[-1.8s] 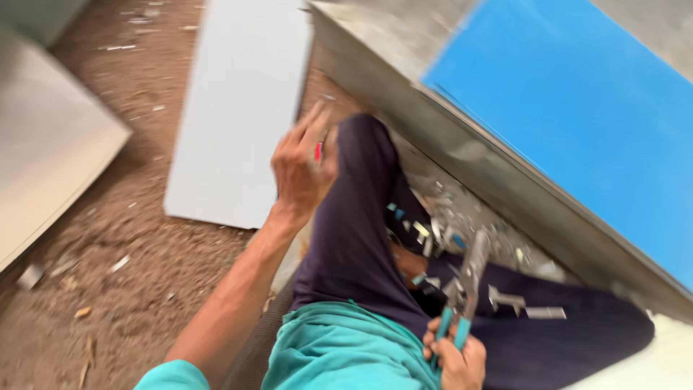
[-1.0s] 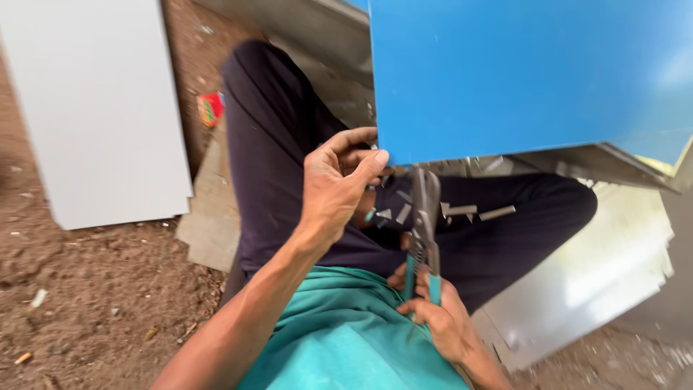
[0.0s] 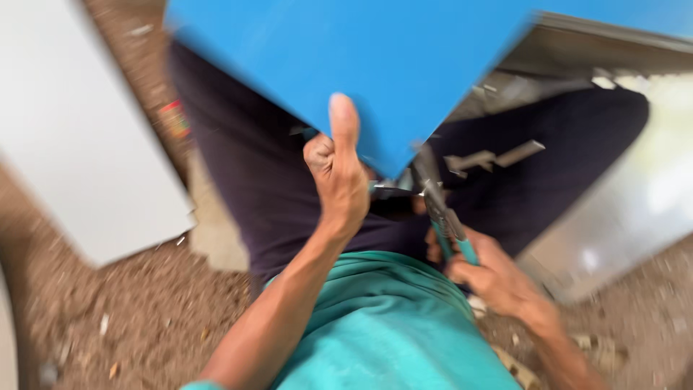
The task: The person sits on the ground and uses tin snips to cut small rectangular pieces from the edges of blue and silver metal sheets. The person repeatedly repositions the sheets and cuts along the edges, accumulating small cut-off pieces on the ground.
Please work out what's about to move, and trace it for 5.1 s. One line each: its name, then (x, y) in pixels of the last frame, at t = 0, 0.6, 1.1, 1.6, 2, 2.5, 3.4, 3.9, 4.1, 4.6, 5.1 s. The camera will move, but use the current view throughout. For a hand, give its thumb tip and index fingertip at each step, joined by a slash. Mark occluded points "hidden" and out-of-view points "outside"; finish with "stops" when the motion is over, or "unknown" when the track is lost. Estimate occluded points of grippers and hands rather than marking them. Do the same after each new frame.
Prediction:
tin snips with teal handles: (440, 208) (466, 185) (460, 185) (478, 209) (477, 201) (485, 197) (408, 204) (458, 204) (481, 232) (432, 229) (413, 205)
blue metal sheet with pale back: (357, 60) (373, 73) (352, 71) (317, 71) (420, 77) (432, 84) (346, 72) (380, 65) (382, 69) (469, 83) (478, 84)
left hand: (336, 98)/(341, 155) (457, 124)/(460, 119) (459, 102)/(454, 96) (430, 134)/(420, 131) (490, 143)/(479, 134) (512, 143)/(501, 132) (313, 177)/(283, 122) (364, 182)/(374, 142) (382, 179)/(371, 169) (333, 148)/(333, 136) (355, 167)/(316, 162)
right hand: (445, 274)/(423, 245) (436, 262)/(425, 210) (449, 229)/(454, 226) (455, 268)/(443, 260) (443, 269)/(430, 238) (447, 257)/(435, 241) (442, 280)/(404, 224) (482, 263)/(473, 258) (496, 298)/(476, 278) (448, 299)/(427, 261) (431, 270)/(421, 263)

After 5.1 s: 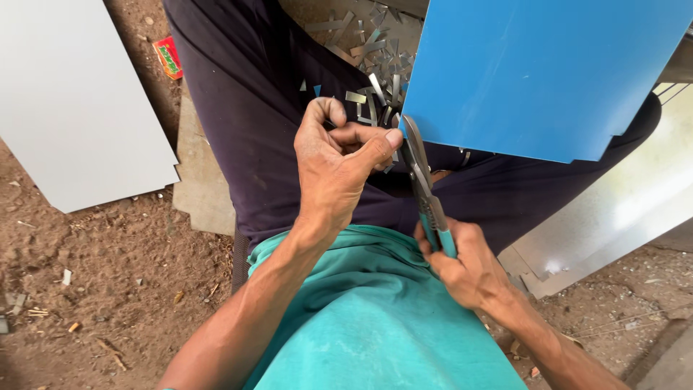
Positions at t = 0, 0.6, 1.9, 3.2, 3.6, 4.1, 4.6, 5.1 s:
tin snips with teal handles: (426, 190) (453, 242) (462, 170) (458, 195) (453, 195) (501, 212) (500, 201) (461, 203)
blue metal sheet with pale back: (541, 70) outside (468, 33) (574, 69) (574, 85) (465, 24) (477, 31) (534, 13)
left hand: (385, 139)/(342, 128) (575, 140)/(550, 131) (352, 173)/(317, 171) (461, 112)/(463, 104) (493, 37)/(460, 79) (541, 122)/(532, 123) (560, 136)/(554, 131) (421, 79)/(402, 71)
right hand: (435, 257)/(423, 248) (441, 276)/(439, 268) (521, 206)/(514, 197) (433, 265)/(423, 243) (433, 249)/(422, 241) (457, 266)/(451, 253) (457, 249)/(446, 236) (468, 275)/(442, 225)

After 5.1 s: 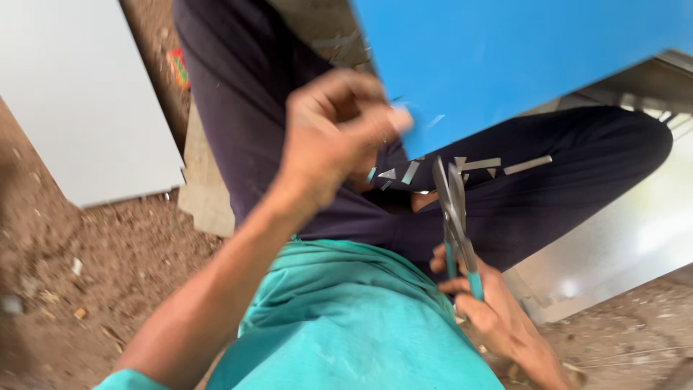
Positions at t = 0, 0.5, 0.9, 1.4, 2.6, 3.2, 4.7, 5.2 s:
tin snips with teal handles: (456, 227) (438, 195) (441, 194) (443, 213) (509, 228) (492, 238) (461, 247) (456, 227)
blue metal sheet with pale back: (509, 49) (526, 54) (539, 52) (532, 65) (380, 36) (378, 15) (426, 54) (474, 59)
left hand: (402, 110)/(386, 101) (390, 141)/(389, 138) (392, 153)/(389, 155) (371, 130)/(357, 115) (558, 195)/(555, 190) (549, 167)/(537, 155) (413, 133)/(416, 132) (409, 175)/(392, 135)
right hand: (461, 303)/(437, 249) (446, 271)/(420, 228) (448, 269)/(431, 241) (451, 261)/(446, 263) (465, 275)/(455, 253) (453, 295)/(447, 250) (465, 306)/(452, 278) (468, 297)/(450, 261)

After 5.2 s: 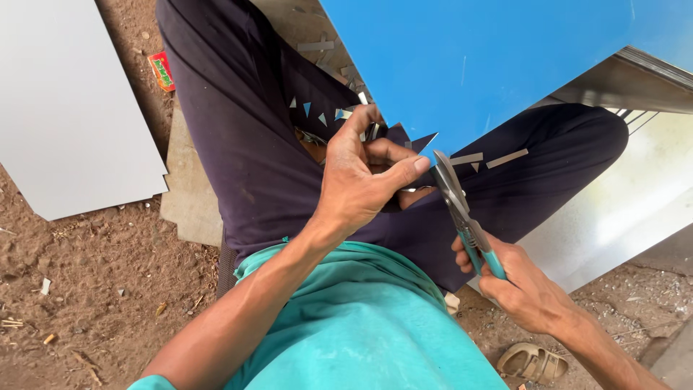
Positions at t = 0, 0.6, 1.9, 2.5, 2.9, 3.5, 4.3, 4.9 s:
tin snips with teal handles: (462, 217) (443, 216) (423, 216) (405, 184) (403, 180) (461, 188) (447, 196) (443, 188)
blue metal sheet with pale back: (466, 54) (436, 5) (67, 138) stops
blue metal sheet: (666, 27) (666, 27) outside (498, 3) (474, 24) (362, 49) (341, 78) (345, 83)
left hand: (418, 166)/(398, 129) (344, 56)/(348, 57) (322, 33)/outside (332, 122)/(336, 83) (317, 111)/(323, 70) (422, 106)/(425, 136) (445, 123)/(447, 132) (434, 124)/(437, 126)
right hand: (480, 283)/(458, 250) (459, 269)/(454, 265) (425, 274)/(415, 262) (399, 263)/(381, 231) (404, 250)/(391, 233) (432, 261)/(418, 222) (410, 249)/(402, 226) (399, 235)/(393, 222)

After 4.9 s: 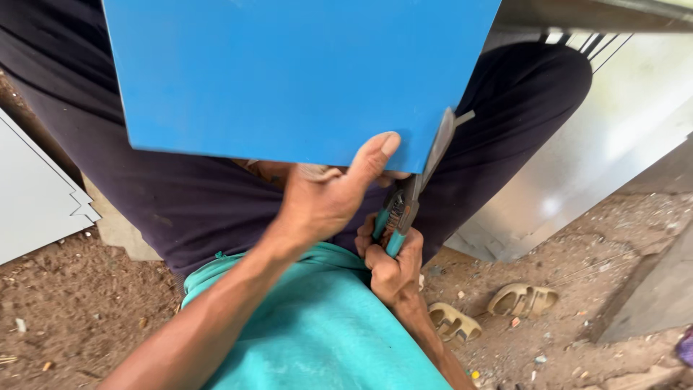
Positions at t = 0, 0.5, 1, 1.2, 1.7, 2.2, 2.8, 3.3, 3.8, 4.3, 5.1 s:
tin snips with teal handles: (414, 190) (411, 200) (362, 176) (349, 177) (371, 164) (384, 180) (407, 201) (447, 218) (457, 211) (462, 206) (412, 222)
blue metal sheet: (292, 78) (290, 38) (287, 39) (280, 45) (291, 54) (344, 45) (340, 46) (341, 39) (435, 69) (424, 69) (478, 91)
left hand: (388, 139)/(393, 135) (277, 158)/(271, 134) (220, 183)/(179, 112) (214, 174)/(174, 114) (212, 171)/(183, 118) (312, 153)/(290, 107) (310, 155)/(277, 87) (343, 155)/(350, 123) (493, 154)/(492, 152) (478, 144)/(475, 138) (323, 154)/(324, 135)
right hand: (371, 246)/(364, 232) (418, 260)/(405, 249) (399, 263)/(364, 212) (381, 264)/(352, 220) (408, 238)/(390, 224) (391, 271)/(371, 219) (416, 273)/(402, 265) (428, 278)/(415, 270) (427, 278)/(414, 242) (432, 268)/(422, 248) (413, 295)/(393, 260)

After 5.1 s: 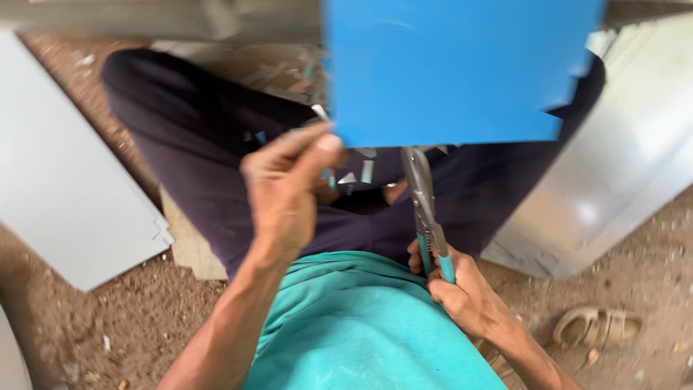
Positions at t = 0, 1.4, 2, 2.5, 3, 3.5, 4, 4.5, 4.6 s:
tin snips with teal handles: (427, 214) (435, 215) (407, 184) (416, 162) (488, 207) (435, 192) (440, 187) (494, 224) (492, 218)
blue metal sheet: (455, 67) outside (394, 44) (369, 42) (440, 4) (457, 52) (445, 67) (405, 44) (412, 43)
left hand: (326, 146)/(327, 130) (227, 71)/(232, 60) (295, 176)/(283, 167) (266, 171)/(246, 173) (378, 79)/(370, 135) (351, 140)/(361, 128) (341, 71)/(341, 102) (487, 136)/(483, 141) (514, 135)/(510, 134)
right hand: (432, 286)/(412, 254) (451, 270)/(441, 268) (455, 242)/(426, 215) (478, 191)/(477, 194) (490, 263)/(479, 259) (452, 259)/(433, 236) (460, 239)/(456, 240) (463, 282)/(448, 253) (459, 275)/(446, 252)

